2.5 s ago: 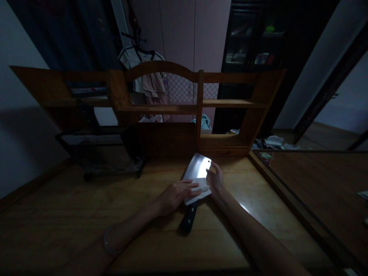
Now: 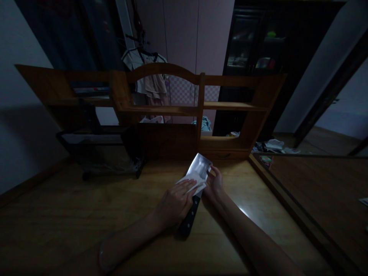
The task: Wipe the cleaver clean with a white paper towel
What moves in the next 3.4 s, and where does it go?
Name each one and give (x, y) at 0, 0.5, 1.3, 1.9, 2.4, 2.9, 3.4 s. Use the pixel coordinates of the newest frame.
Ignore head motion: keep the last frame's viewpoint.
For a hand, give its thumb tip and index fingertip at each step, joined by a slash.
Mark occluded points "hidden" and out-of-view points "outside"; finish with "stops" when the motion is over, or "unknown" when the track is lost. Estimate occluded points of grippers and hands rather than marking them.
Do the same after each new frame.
white paper towel: (194, 185) (188, 179) (184, 184) hidden hidden hidden hidden
left hand: (192, 196)/(203, 187) (182, 180)/(192, 174) (181, 177)/(189, 180) (193, 195)/(196, 191) (195, 200)/(198, 194) (195, 198)/(197, 195) (196, 197)/(198, 192)
right hand: (209, 166)/(206, 168) (209, 167)/(207, 168) (203, 167)/(200, 168) (199, 167)/(194, 171) (197, 168)/(191, 173) (197, 168)/(192, 173) (202, 165)/(196, 170)

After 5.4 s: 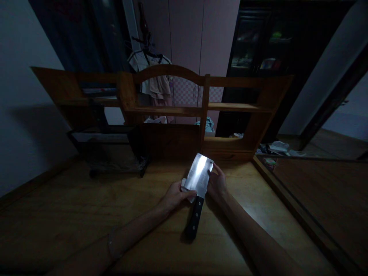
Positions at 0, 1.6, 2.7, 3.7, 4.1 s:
steel cleaver with black handle: (197, 190) (203, 183) (208, 182) stops
white paper towel: hidden (206, 188) (202, 200) (211, 192) (204, 206)
right hand: (211, 164)/(204, 167) (212, 166)/(209, 166) (224, 164)/(221, 163) stops

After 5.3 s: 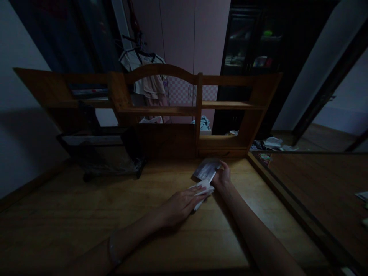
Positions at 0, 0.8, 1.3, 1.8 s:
white paper towel: (202, 192) (188, 201) (202, 194) (194, 219)
left hand: (200, 200)/(212, 193) (181, 177)/(187, 199) (199, 201)/(211, 192) (197, 195)/(201, 219)

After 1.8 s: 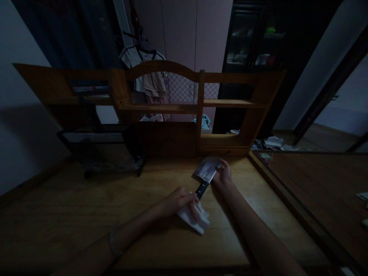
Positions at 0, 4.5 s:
white paper towel: (195, 217) (199, 205)
left hand: (197, 193)/(202, 217) (201, 205)/(212, 214)

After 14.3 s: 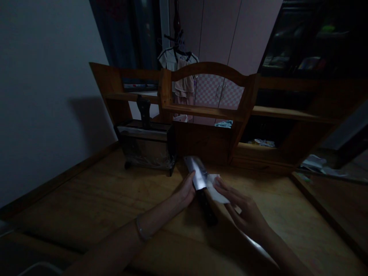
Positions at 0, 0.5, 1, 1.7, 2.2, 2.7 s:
white paper towel: (217, 189) (201, 201) (209, 213) (217, 181) (205, 209) (221, 230)
right hand: (226, 202)/(216, 186) (211, 218)/(195, 198) (210, 230)/(210, 239) (225, 196)/(218, 179) (214, 220)/(201, 209) (226, 216)/(216, 226)

